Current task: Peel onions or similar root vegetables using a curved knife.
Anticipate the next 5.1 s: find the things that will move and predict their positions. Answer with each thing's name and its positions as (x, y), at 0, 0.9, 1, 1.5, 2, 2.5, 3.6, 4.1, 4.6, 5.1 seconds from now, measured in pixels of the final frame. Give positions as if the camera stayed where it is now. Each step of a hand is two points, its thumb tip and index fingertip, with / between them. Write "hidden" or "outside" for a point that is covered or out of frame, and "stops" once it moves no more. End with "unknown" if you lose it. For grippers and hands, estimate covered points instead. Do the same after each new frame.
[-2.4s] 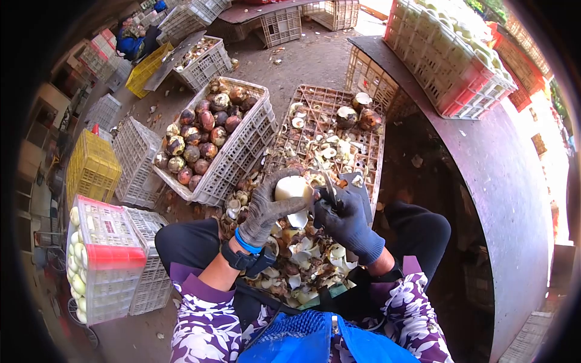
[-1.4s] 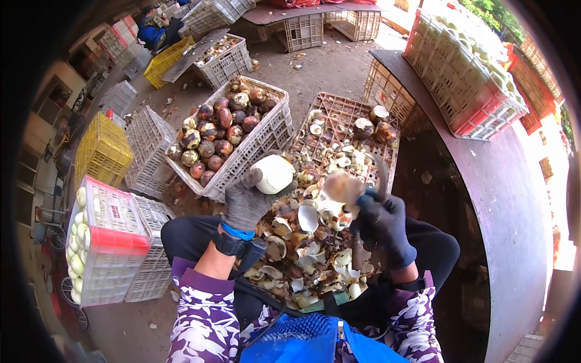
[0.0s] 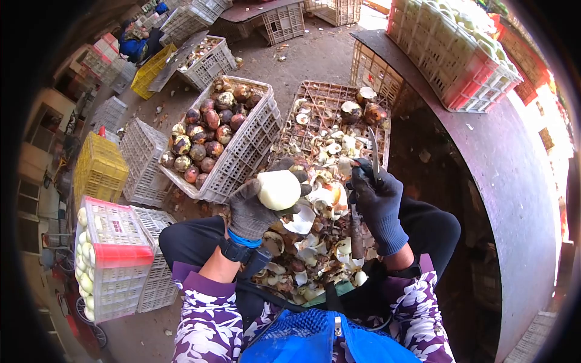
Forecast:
curved knife: (375, 162) hidden hidden hidden hidden (381, 171) (386, 161) (339, 164) (302, 182) (304, 184)
peeled white onion: (279, 190) (110, 290) (111, 293) (72, 261) (70, 246) hidden hidden hidden hidden hidden
onion with reddish-brown skin: (350, 112) (350, 112) (350, 112) (350, 112) (350, 112) (350, 112) (346, 139) (300, 168) (278, 156) (281, 162)
left hand: (252, 182)/(291, 162) (98, 303)/(105, 279) (100, 302)/(105, 283) (64, 273)/(69, 263) (72, 270)/(77, 262) (136, 112)/(165, 84) (344, 138)/(347, 120) (292, 170)/(301, 154) (266, 166)/(280, 151) (265, 163)/(285, 155)
right hand: (354, 173)/(352, 171) (329, 186)/(331, 183) (334, 185)/(335, 181) (341, 192)/(343, 185) (346, 188)/(346, 183) (364, 174)/(352, 173) (370, 165)/(360, 160) (320, 179)/(318, 171) (307, 203)/(314, 176) (318, 202)/(322, 176)

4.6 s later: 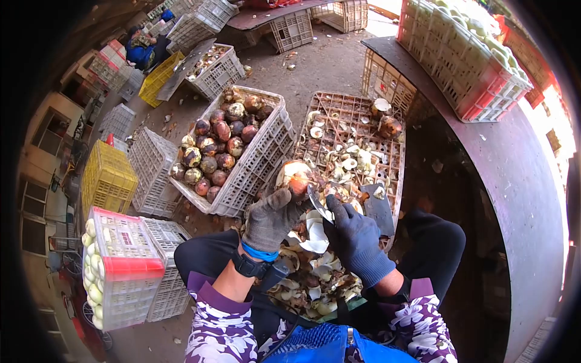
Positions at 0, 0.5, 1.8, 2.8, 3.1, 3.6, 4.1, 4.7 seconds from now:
curved knife: (320, 205) (322, 206) (326, 212) (333, 223) (334, 220) (337, 220) (339, 213) (355, 208)
onion with reddish-brown skin: (295, 179) (299, 184) (299, 195) (305, 203) (306, 210) (302, 210) (315, 225) (321, 214)
left hand: (284, 191)/(297, 173) (282, 188)/(302, 177) (277, 192)/(303, 187) (288, 204)/(305, 190) (303, 213)/(310, 190) (291, 213)/(306, 188) (318, 229)/(323, 208) (315, 217)/(319, 196)
right hand: (325, 226)/(332, 199) (336, 225)/(340, 198) (333, 233)/(335, 217) (331, 236)/(329, 228) (336, 236)/(338, 227) (329, 242)/(324, 242) (335, 229)/(338, 203) (340, 221)/(342, 214)

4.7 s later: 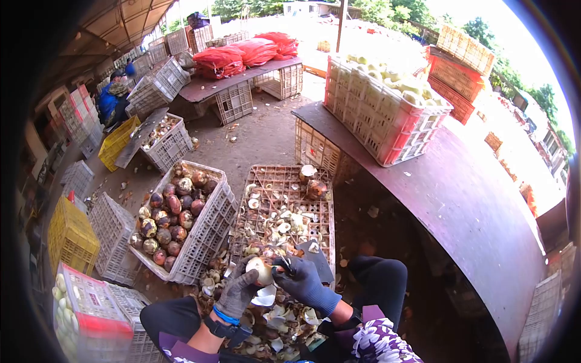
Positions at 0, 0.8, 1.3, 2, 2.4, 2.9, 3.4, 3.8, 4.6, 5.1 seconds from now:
curved knife: (285, 261) (290, 256) (261, 273) (267, 268) (276, 271) (272, 271) (278, 266) (280, 265) (296, 253) (269, 267)
onion with reddish-brown skin: (260, 270) (247, 262) (242, 257) (248, 259) (252, 262) (242, 266) (259, 278) (262, 276) (244, 263) (253, 265)
left hand: (253, 272)/(257, 257) (231, 261)/(246, 252) (222, 258)/(244, 250) (237, 261)/(245, 250) (252, 267)/(249, 249) (240, 270)/(242, 255) (260, 282)/(260, 264) (261, 281)/(261, 259) (232, 259)/(244, 250) (244, 261)/(257, 255)
right hand: (274, 273)/(275, 268) (280, 266)/(287, 251) (269, 287)/(272, 262) (270, 280)/(276, 269) (279, 282)/(283, 279) (276, 292)/(272, 294) (276, 280)/(270, 259) (279, 275)/(274, 265) (283, 264)/(287, 247) (265, 280)/(268, 251)

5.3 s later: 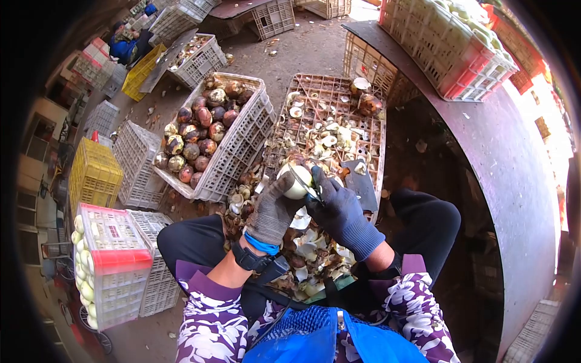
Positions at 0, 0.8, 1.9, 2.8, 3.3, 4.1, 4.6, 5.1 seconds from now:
curved knife: (306, 186) (335, 175) (311, 192) (326, 194) (323, 184) (307, 185) (318, 184) (336, 170)
onion with reddish-brown skin: (294, 181) (301, 188) (284, 174) (287, 186) (298, 193) (291, 189) (296, 195) (292, 180)
left hand: (285, 176)/(297, 169) (292, 183)/(308, 172) (262, 171)/(285, 160) (286, 196)/(290, 163) (295, 199)/(300, 173) (298, 187)/(293, 175) (305, 197)/(299, 179) (300, 188)/(291, 166)
right hand: (307, 203)/(319, 167) (326, 187)/(324, 174) (316, 209)/(320, 184) (322, 215)/(318, 218) (314, 199)/(318, 170) (307, 200)/(310, 173) (311, 201)/(315, 174) (315, 190)/(315, 182)

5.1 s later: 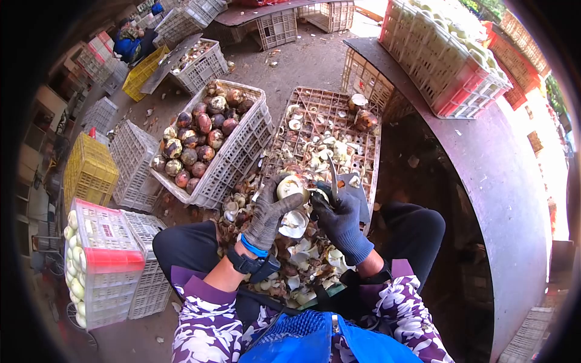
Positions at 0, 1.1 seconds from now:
curved knife: (333, 181) (318, 192)
left hand: (299, 198)/(290, 177) (306, 217)/(295, 180)
right hand: (313, 199)/(313, 192) (306, 215)/(307, 191)

